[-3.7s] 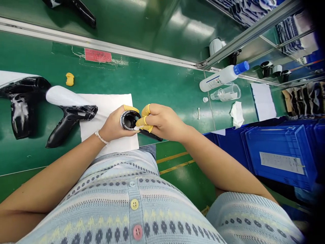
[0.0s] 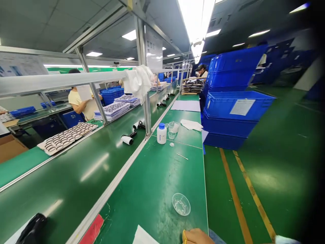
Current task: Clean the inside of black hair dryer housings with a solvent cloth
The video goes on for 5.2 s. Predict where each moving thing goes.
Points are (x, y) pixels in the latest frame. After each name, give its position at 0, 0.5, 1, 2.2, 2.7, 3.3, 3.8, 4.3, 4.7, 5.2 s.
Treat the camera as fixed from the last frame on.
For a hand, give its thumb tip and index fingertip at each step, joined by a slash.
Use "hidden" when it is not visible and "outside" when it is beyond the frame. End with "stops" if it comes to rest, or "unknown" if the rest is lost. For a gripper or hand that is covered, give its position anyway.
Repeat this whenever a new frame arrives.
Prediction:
right hand: (181, 239)/outside outside (194, 240)/(190, 239) outside outside outside outside outside outside outside

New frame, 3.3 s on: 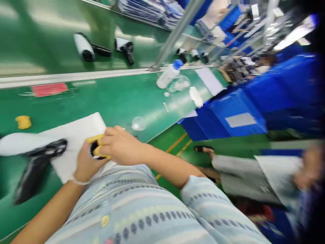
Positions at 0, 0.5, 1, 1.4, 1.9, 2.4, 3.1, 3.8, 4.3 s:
small white cleaning cloth: (96, 144) (101, 143) (92, 146) (117, 139) (113, 142) (110, 144) (110, 151) (106, 143) (97, 149)
right hand: (103, 153)/(100, 154) (106, 144)/(103, 147) (101, 146)/(97, 147) (118, 139)/(117, 141) (121, 143)/(119, 145) (114, 138)/(116, 143) (112, 143)/(115, 150) (103, 142)/(103, 145) (101, 148)/(100, 151)

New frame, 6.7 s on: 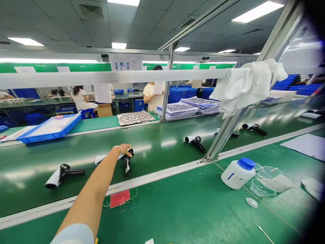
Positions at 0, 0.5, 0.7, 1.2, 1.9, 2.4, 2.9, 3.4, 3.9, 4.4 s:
black and white hair dryer housing: (126, 160) (118, 163) stops
black and white hair dryer housing: (101, 160) (101, 160) (99, 164) (94, 231) hidden outside outside outside outside outside
left hand: (132, 153)/(131, 150) (120, 154)/(118, 150) (107, 162)/(104, 155) (103, 190)/(105, 171) outside outside outside outside outside outside

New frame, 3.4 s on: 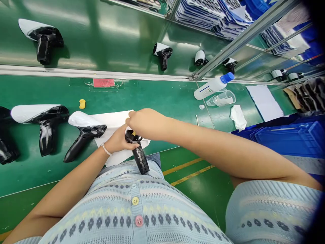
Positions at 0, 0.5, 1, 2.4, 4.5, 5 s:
black and white hair dryer housing: (137, 146) (135, 148) (136, 149) (133, 143) (62, 23) (35, 21)
black and white hair dryer housing: (163, 54) (163, 54) (163, 54) (163, 54) (163, 54) outside
small white cleaning cloth: (130, 128) (149, 130) (133, 137) (149, 130) hidden hidden
left hand: (138, 144)/(137, 128) (140, 143)/(137, 128) (135, 143)/(134, 128) (138, 145)/(137, 128) (82, 35)/(80, 28) (110, 43)/(106, 38)
right hand: (137, 127)/(135, 128) (150, 131)/(150, 132) (136, 140)/(134, 141) (154, 132)/(148, 133) unknown

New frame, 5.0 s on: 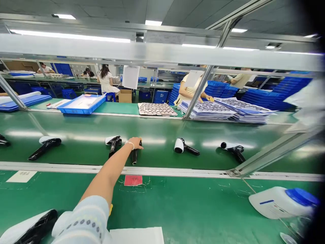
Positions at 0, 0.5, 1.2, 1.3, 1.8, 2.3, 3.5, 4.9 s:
black and white hair dryer housing: (135, 149) outside outside outside outside outside outside outside
left hand: (144, 145)/(143, 141) (150, 239)/(146, 186) outside outside outside outside outside outside

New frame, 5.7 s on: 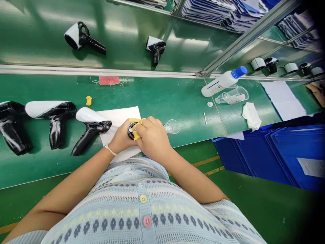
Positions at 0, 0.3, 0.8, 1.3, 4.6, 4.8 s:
black and white hair dryer housing: (134, 131) (132, 131) (133, 131) (133, 131) outside hidden
black and white hair dryer housing: (156, 49) (156, 49) (156, 49) (156, 49) (134, 133) (142, 137)
small white cleaning cloth: (132, 129) (131, 130) (136, 128) (132, 128) (169, 145) (192, 150)
left hand: (143, 139)/(139, 123) (142, 138)/(138, 123) (143, 138)/(139, 123) (141, 137)/(138, 122) (134, 130)/(126, 104) (139, 130)/(132, 114)
right hand: (139, 133)/(136, 133) (136, 132)/(135, 130) (140, 130)/(139, 129) (139, 131)/(135, 130) (185, 144)/(182, 142) (204, 149)/(198, 147)

